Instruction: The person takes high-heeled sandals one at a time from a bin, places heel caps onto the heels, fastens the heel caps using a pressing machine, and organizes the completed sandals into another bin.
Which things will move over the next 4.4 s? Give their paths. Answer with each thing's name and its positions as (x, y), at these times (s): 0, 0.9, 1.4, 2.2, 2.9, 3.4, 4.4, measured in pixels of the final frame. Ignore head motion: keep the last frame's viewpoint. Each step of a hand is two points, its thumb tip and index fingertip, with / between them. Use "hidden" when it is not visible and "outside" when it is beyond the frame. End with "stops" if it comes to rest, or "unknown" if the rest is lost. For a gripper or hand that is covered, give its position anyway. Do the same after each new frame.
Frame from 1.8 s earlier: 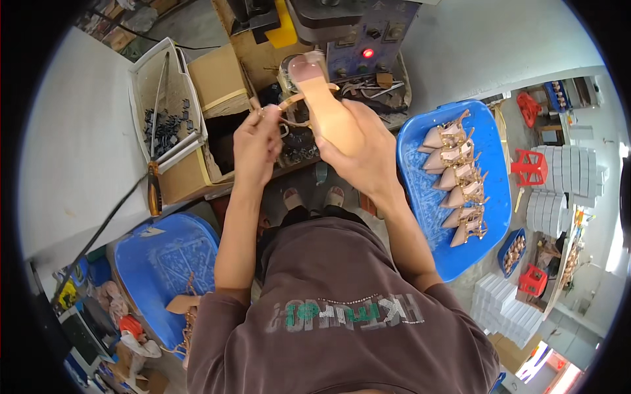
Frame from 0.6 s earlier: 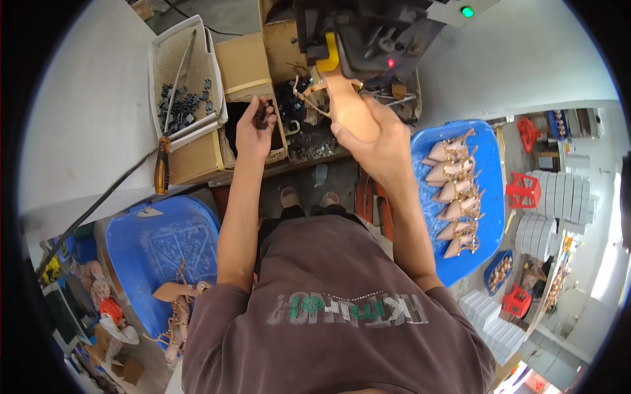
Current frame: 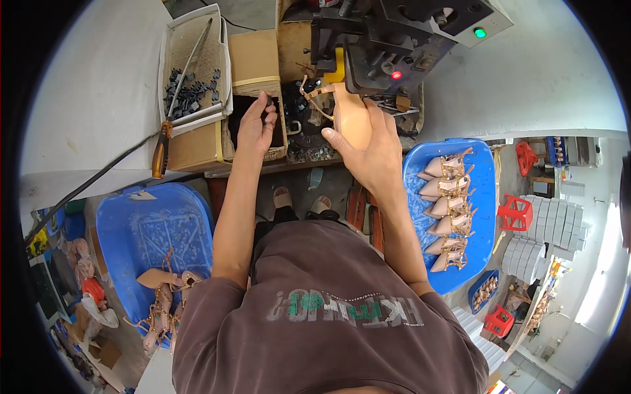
nude studded high-heeled sandal: (350, 114) (347, 115) (357, 156) (447, 259) hidden hidden hidden
nude studded high-heeled sandal: hidden hidden hidden hidden (200, 298) (370, 180) (346, 114)
left hand: (261, 94)/(268, 97) (270, 88)/(275, 86) (266, 31)/(270, 29) (194, 174)/(192, 157) (216, 308)/(206, 295) (298, 162)/(311, 157) (261, 102)/(269, 105)
right hand: (335, 133)/(370, 101) (330, 134)/(363, 100) (349, 195)/(374, 157) (456, 234)/(463, 229) (303, 247)/(279, 188) (379, 220)/(378, 178) (328, 132)/(370, 109)

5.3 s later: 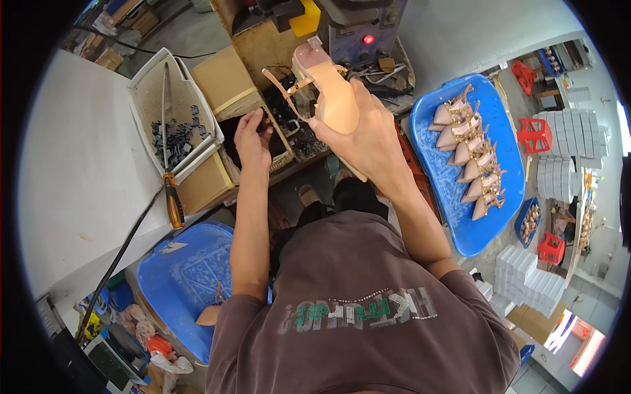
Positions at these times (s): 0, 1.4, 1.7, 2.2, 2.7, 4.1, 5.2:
nude studded high-heeled sandal: (333, 97) (335, 103) (339, 103) (336, 106) (319, 102) hidden hidden
small black heel cap: (262, 126) (259, 126) (260, 126) (260, 125) (234, 116) hidden hidden
left hand: (258, 111)/(258, 111) (256, 110)/(256, 109) (255, 111)/(255, 109) (254, 111)/(254, 108) (232, 113)/(233, 109) (246, 283)/(239, 277) (274, 338)/(267, 334)
right hand: (319, 124)/(356, 82) (317, 125)/(349, 78) (320, 127)/(345, 80) (317, 127)/(347, 79) (310, 132)/(335, 81) (438, 121)/(442, 108) (336, 211)/(291, 200)

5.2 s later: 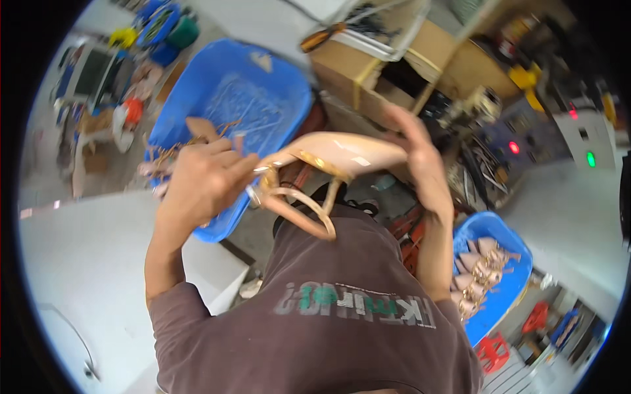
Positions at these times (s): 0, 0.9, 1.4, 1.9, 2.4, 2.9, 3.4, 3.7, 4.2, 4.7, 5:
nude studded high-heeled sandal: (330, 160) (473, 144) (474, 127) (475, 125) (467, 125) (468, 131) (467, 130) (466, 130) (475, 187) (438, 318) (464, 295)
small black heel cap: hidden hidden hidden hidden (411, 80) (407, 86) (407, 87) (408, 87) (397, 73) (475, 72) hidden
left hand: (241, 174)/(244, 163) (443, 105)/(443, 115) (418, 80)/(422, 82) (420, 81)/(421, 82) (412, 72)/(414, 72) (415, 76)/(417, 77) (415, 78)/(418, 79) (415, 76)/(417, 78) (407, 64)/(406, 69) (483, 79)/(484, 71) (472, 81)/(479, 80)
right hand: (420, 156)/(396, 124) (454, 145)/(496, 153) (455, 124)/(492, 132) (456, 121)/(492, 129) (445, 118)/(490, 132) (451, 120)/(490, 131) (448, 122)/(490, 133) (447, 120)/(488, 132) (448, 196)/(487, 198) (441, 312)/(444, 313) (471, 275)/(480, 275)

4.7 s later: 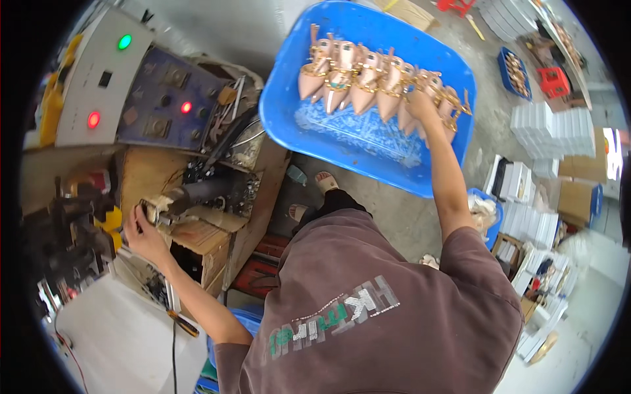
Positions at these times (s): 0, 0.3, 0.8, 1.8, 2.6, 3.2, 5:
nude studded high-heeled sandal: (415, 103) (367, 109) hidden hidden hidden hidden hidden
nude studded high-heeled sandal: (270, 374) (270, 374) (287, 366) (199, 329) (143, 298) (145, 300) (164, 258)
left hand: (139, 214)/(133, 212) (147, 234)/(142, 224) (293, 356)/(295, 356) (231, 314)/(228, 295) (185, 248)/(185, 245) (182, 252)/(185, 245) (171, 261)/(178, 254)
right hand: (407, 102)/(408, 95) (340, 109)/(339, 92) (217, 221)/(206, 211) (274, 277)/(228, 247) (192, 248)/(171, 216) (193, 250)/(173, 216) (188, 259)/(168, 219)

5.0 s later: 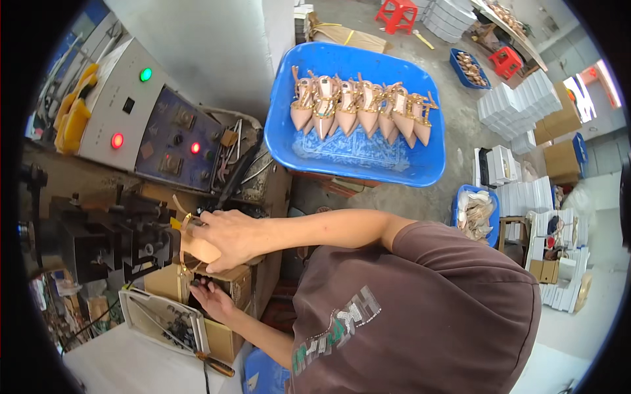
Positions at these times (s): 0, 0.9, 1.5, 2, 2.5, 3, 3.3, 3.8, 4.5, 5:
nude studded high-heeled sandal: (200, 246) (380, 111) hidden hidden hidden hidden hidden hidden hidden hidden
nude studded high-heeled sandal: hidden hidden hidden (370, 370) (369, 369) (370, 371) (372, 370) (310, 346) (186, 273) (183, 277)
left hand: (190, 290)/(197, 283) (153, 243)/(150, 242) (197, 291)/(198, 282) (376, 390)/(385, 392) (383, 373)/(391, 380) (382, 377)/(389, 382) (385, 375)/(386, 378) (323, 389)/(304, 384) (194, 271)/(197, 260) (201, 272)/(202, 267)
right hand: (216, 270)/(193, 230) (373, 106)/(375, 99) (330, 351)/(318, 364) outside (318, 351)/(314, 362) (264, 250)/(266, 255) (275, 268)/(274, 269) (287, 327)/(255, 338) (220, 258)/(200, 216) (216, 262)/(199, 221)

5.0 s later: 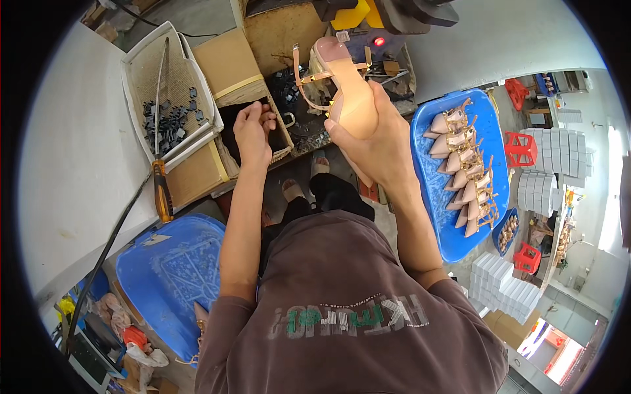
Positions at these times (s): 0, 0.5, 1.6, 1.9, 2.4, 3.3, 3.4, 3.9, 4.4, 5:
nude studded high-heeled sandal: (354, 98) (352, 101) (352, 105) (343, 104) (337, 105) (465, 161) (467, 156) hidden hidden hidden
nude studded high-heeled sandal: (269, 345) (269, 345) (269, 345) (269, 345) (269, 345) (269, 345) (269, 345) (269, 345) (269, 338) (338, 239)
small black heel cap: hidden (263, 119) (265, 116) (257, 121) (246, 118) (276, 49) hidden hidden hidden hidden
left hand: (256, 106)/(261, 105) (253, 104)/(260, 102) (263, 101)/(263, 96) (256, 103)/(255, 99) (243, 102)/(245, 99) (297, 37)/(291, 34) (308, 43)/(303, 38) (253, 184)/(220, 176) (270, 361)/(273, 363) (288, 278)/(286, 263)
right hand: (336, 124)/(370, 86) (331, 127)/(372, 84) (332, 124)/(363, 81) (324, 126)/(362, 81) (322, 126)/(350, 83) (462, 151)/(472, 144) (460, 145)/(473, 136) (397, 149)/(401, 133) (307, 162)/(293, 146) (362, 249)/(314, 253)

